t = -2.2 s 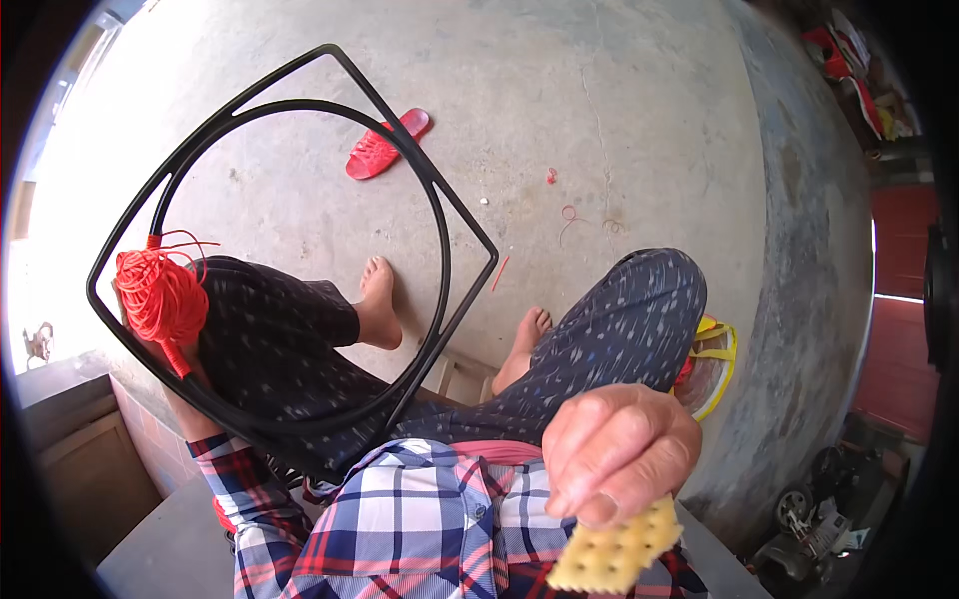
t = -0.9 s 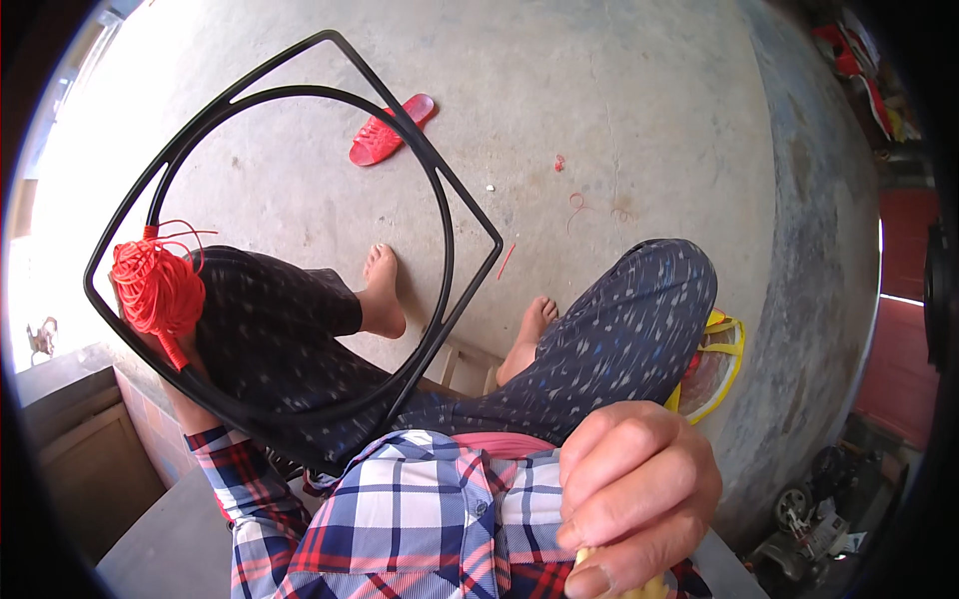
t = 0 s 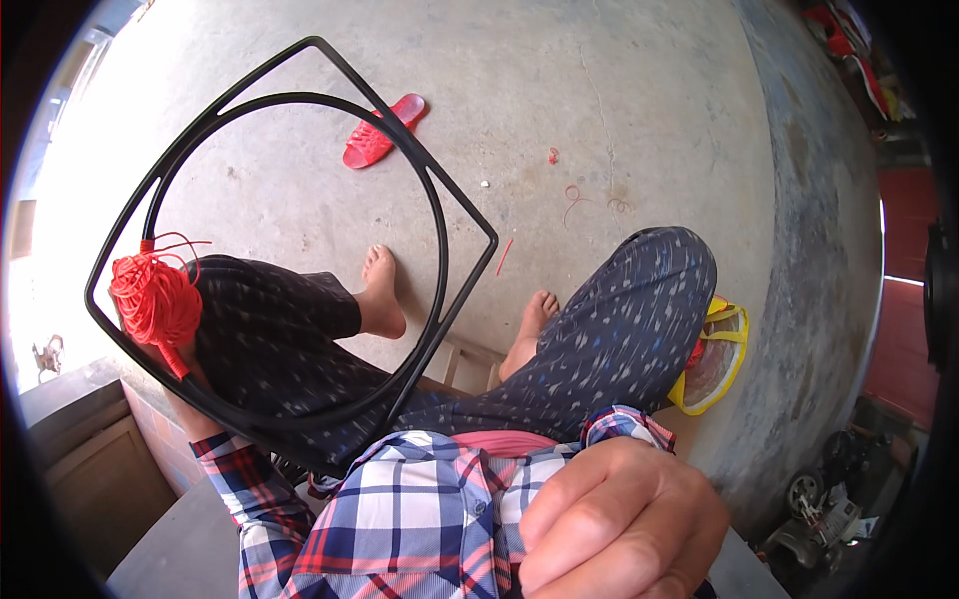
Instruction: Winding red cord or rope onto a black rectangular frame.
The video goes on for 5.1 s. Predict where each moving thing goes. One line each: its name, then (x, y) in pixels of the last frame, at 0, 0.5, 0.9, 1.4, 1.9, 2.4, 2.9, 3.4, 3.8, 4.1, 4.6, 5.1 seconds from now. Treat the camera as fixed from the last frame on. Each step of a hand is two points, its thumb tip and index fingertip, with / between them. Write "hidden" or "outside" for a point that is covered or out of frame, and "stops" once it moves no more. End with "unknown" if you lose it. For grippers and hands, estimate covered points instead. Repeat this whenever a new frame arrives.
black frame with inner ring: (294, 252) (295, 255) (291, 252) (279, 289) (262, 421) (376, 439) (317, 441) (304, 383) (279, 337) (288, 338) (286, 402) (349, 534)
red cord bundle: (156, 299) (160, 298) (166, 288) (216, 255) (249, 404) (323, 411) (539, 292) (445, 492) (754, 185) (425, 370) (307, 359) (429, 90)
left hand: (190, 302)/(165, 278) (186, 310)/(162, 286) (182, 285)/(181, 245) (121, 224)/(198, 176) (87, 354)/(230, 226) (192, 288)/(279, 208) (127, 303)/(299, 254) (166, 307)/(240, 156) (138, 250)/(204, 182) (111, 209)/(208, 159) (139, 355)/(309, 161) (101, 305)/(381, 475)
right hand: outside outside (502, 319)/(515, 278) (487, 424)/(484, 405) (580, 240)/(518, 230) (313, 204)/(246, 176) (648, 203)/(561, 176) (631, 598)/(526, 378) (822, 191)/(791, 135) (468, 408)/(424, 171) (502, 296)/(390, 230) (581, 35)/(469, 21)

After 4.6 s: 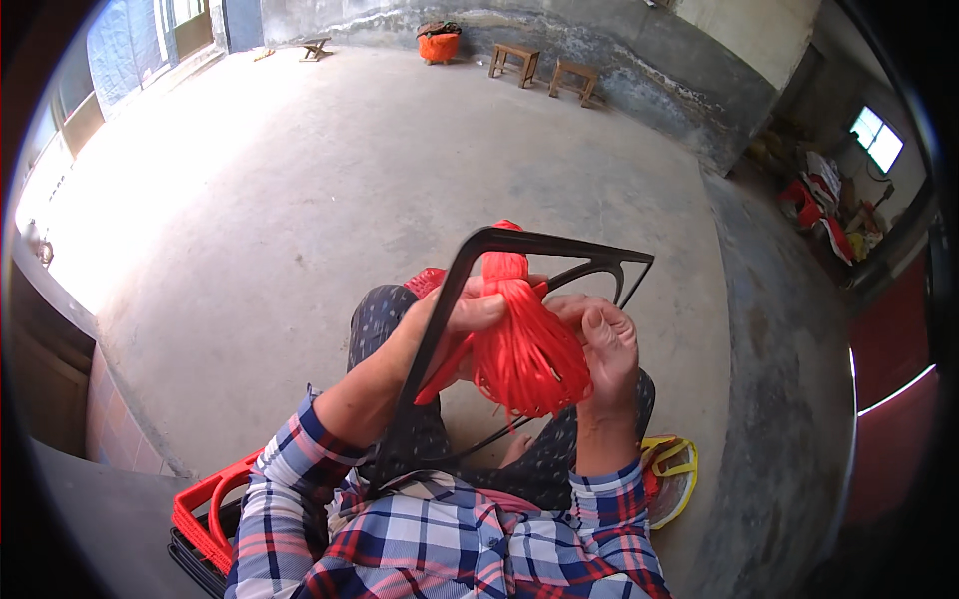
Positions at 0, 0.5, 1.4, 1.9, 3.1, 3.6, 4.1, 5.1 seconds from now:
black frame with inner ring: (506, 347) (540, 379) (441, 333) (447, 338) (411, 330) (383, 335) (394, 334) (376, 320)
red cord bundle: (524, 332) (545, 273) (676, 461) (660, 457) (394, 287) (354, 278) (367, 273) (304, 276)
left hand: (503, 294)/(538, 281) (469, 272)/(579, 329) (383, 267)/(423, 234) (371, 264)/(407, 242) (338, 236)/(380, 249) (308, 248)/(349, 253) (317, 239)/(356, 250) (255, 253)/(296, 242)
right hand: (593, 312)/(560, 305) (602, 265)/(567, 251) (729, 419)/(701, 424) (709, 411)/(676, 419) (604, 318)/(582, 307) (628, 351)/(608, 346) (619, 368)/(600, 362) (607, 374)/(592, 370)

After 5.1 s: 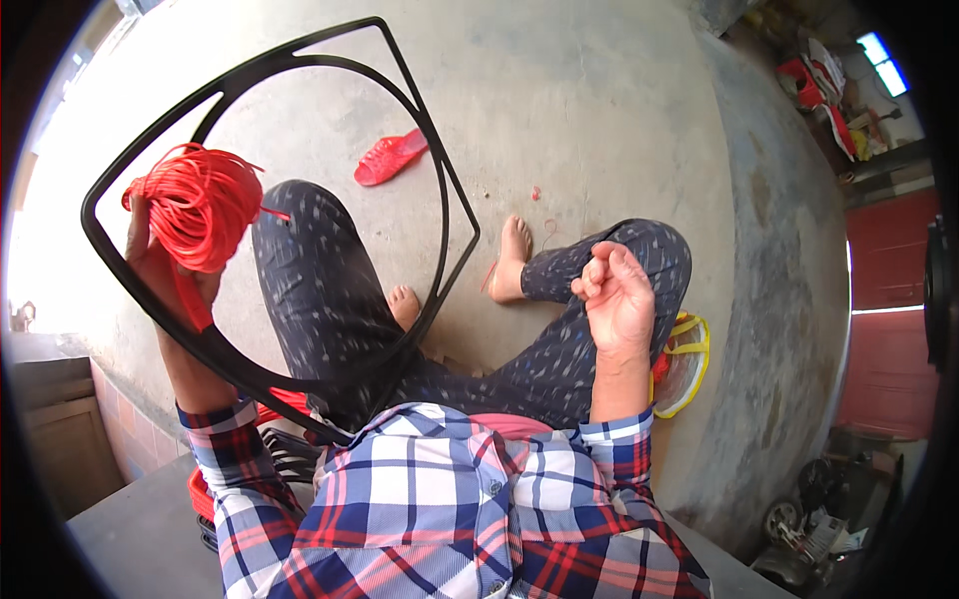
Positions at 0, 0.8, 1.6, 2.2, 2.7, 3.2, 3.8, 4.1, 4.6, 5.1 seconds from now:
black frame with inner ring: (300, 225) (505, 283) (434, 256) (364, 242) (412, 247) (509, 311) (430, 258) (366, 249) (363, 263) (368, 267)
red cord bundle: (198, 204) (497, 274) (581, 258) (631, 340) (494, 275) (469, 286) (630, 269) (711, 359) (607, 365) (598, 360)
left hand: (134, 205)/(179, 168) (373, 136)/(456, 142) (259, 107)/(448, 117) (260, 171)/(301, 115) (235, 117)/(390, 111) (387, 202)/(467, 157) (267, 102)/(433, 121) (272, 157)/(330, 118) (267, 152)/(317, 219) (293, 164)/(310, 244)
right hand: (620, 252)/(599, 247) (530, 132)/(432, 127) (647, 192)/(601, 165) (688, 288)/(651, 279) (515, 262)/(512, 144) (569, 189)/(483, 161) (705, 213)/(672, 193) (774, 296)/(756, 307) (652, 299)/(600, 309) (639, 300)/(589, 308)

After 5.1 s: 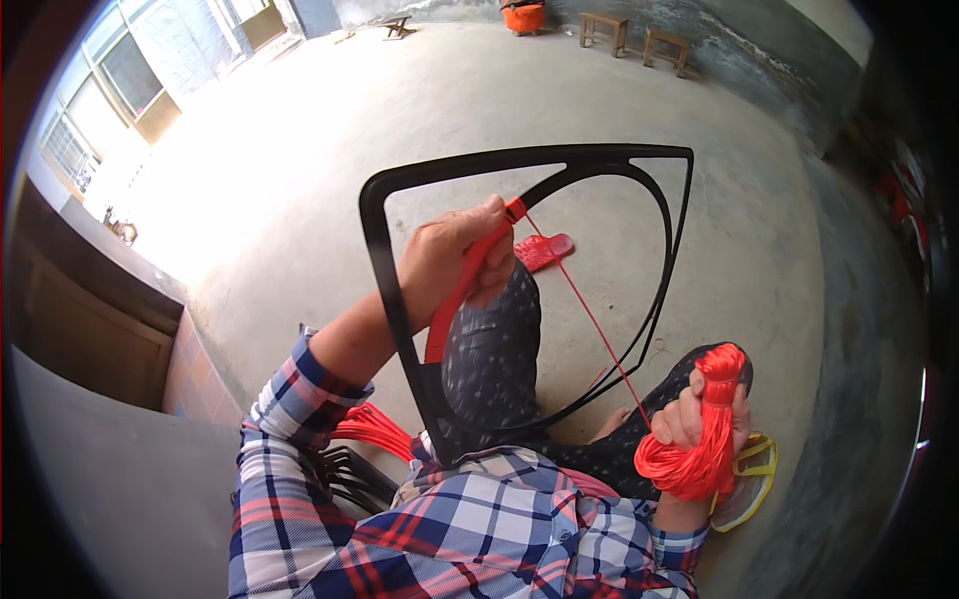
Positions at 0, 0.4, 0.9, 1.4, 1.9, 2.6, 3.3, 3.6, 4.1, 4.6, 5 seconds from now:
black frame with inner ring: (536, 294) (556, 293) (567, 281) (634, 309) (655, 364) (587, 279) (614, 297) (639, 306) (686, 328) (620, 290) (600, 279)
red cord bundle: (701, 434) (696, 440) (704, 362) (665, 280) (706, 318) (764, 444) (662, 341) (650, 290) (686, 230) (741, 384) (740, 300)
left hand: (498, 188)/(490, 260) (511, 175)/(536, 236) (521, 177)/(549, 191) (673, 266)/(682, 260) (614, 252)/(683, 255) (566, 181)/(606, 166) (533, 145)/(645, 209) (659, 226)/(679, 227) (615, 184)/(714, 304) (611, 206)/(626, 184) (559, 177)/(594, 186)
right hand: (744, 381)/(703, 381) (738, 388)/(693, 388) (741, 323)/(718, 310) (673, 268)/(708, 226) (769, 248)/(692, 219) (838, 439)/(794, 407) (682, 332)/(675, 235) (724, 281)/(705, 257) (737, 249)/(712, 226) (828, 378)/(778, 330) (786, 275)/(763, 228)

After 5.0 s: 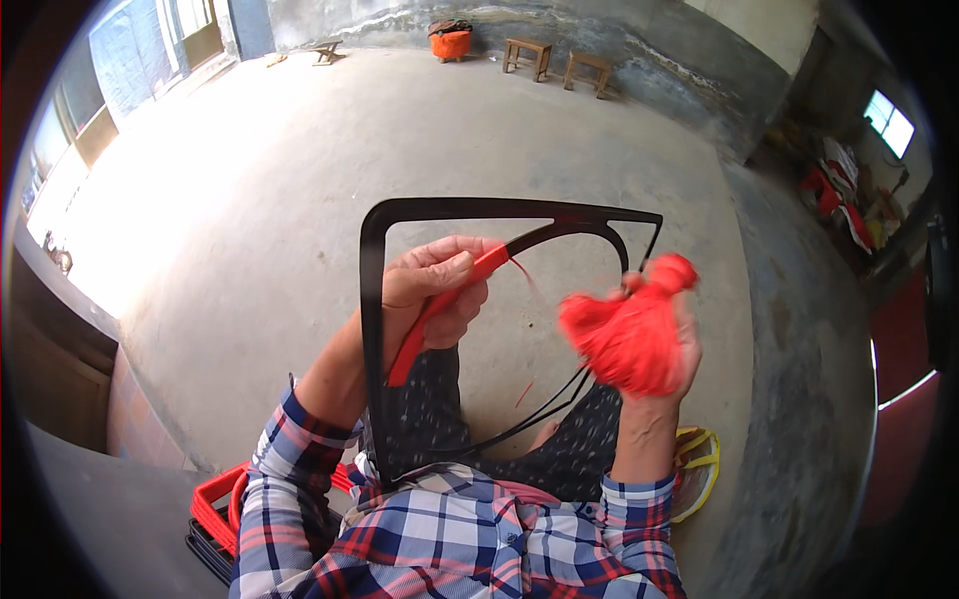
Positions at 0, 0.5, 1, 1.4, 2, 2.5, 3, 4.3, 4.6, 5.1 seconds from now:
black frame with inner ring: (502, 329) (536, 350) (583, 375) (532, 344) (497, 331) (533, 344) (578, 373) (494, 333) (511, 342) (546, 371)
red cord bundle: (632, 329) (546, 318) (605, 297) (629, 377) (652, 391) (549, 360) (579, 363) (655, 378) (571, 360) (539, 335)
left hand: (466, 251)/(496, 251) (542, 281)/(567, 280) (527, 271)/(622, 346) (512, 271)/(550, 272) (479, 263)/(502, 242) (462, 228)/(536, 258) (550, 334)/(584, 297) (466, 254)/(489, 247) (471, 240)/(526, 265) (494, 274)/(545, 280)
right hand: (674, 306)/(653, 267) (549, 298)/(573, 274) (651, 246)/(605, 218) (690, 366)/(656, 327) (707, 356)/(678, 319) (553, 334)/(563, 278) (613, 302)/(581, 295) (702, 336)/(680, 325) (589, 358)/(582, 286) (607, 294)/(575, 283)

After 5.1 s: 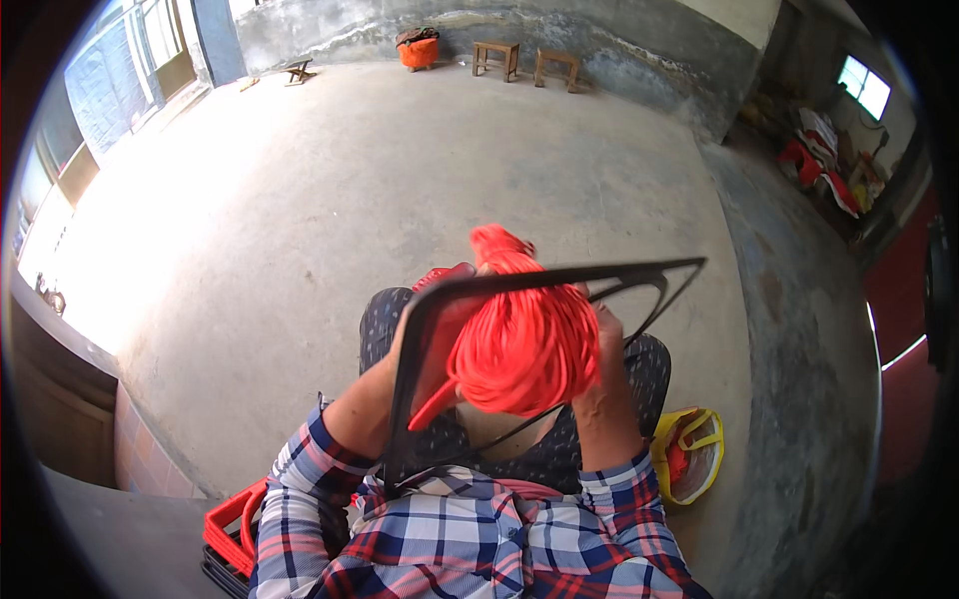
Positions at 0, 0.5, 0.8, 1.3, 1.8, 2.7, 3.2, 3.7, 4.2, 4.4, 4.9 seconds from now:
black frame with inner ring: (527, 362) (527, 349) (508, 340) (478, 333) (515, 350) (499, 346) (463, 326) (509, 362) (488, 333) (494, 334) (506, 337)
red cord bundle: (520, 329) (585, 345) (567, 389) (642, 325) (516, 314) (662, 363) (576, 427) (513, 380) (400, 334) (410, 331) (446, 326)
left hand: (469, 275)/(519, 276) (476, 250)/(550, 284) (499, 275)/(529, 254) (437, 261)/(471, 244) (512, 279)/(548, 276) (454, 255)/(519, 270) (414, 250)/(456, 225) (428, 277)/(517, 293) (353, 279)/(404, 240) (372, 278)/(416, 241) (431, 274)/(453, 237)
right hand: (585, 284)/(553, 277) (631, 326)/(601, 301) (593, 416)/(567, 344) (688, 300)/(666, 279) (550, 286)/(560, 249) (714, 321)/(689, 314) (611, 389)/(554, 391) (513, 376)/(529, 288) (687, 373)/(681, 366) (699, 427)/(699, 425) (656, 440)/(661, 434)

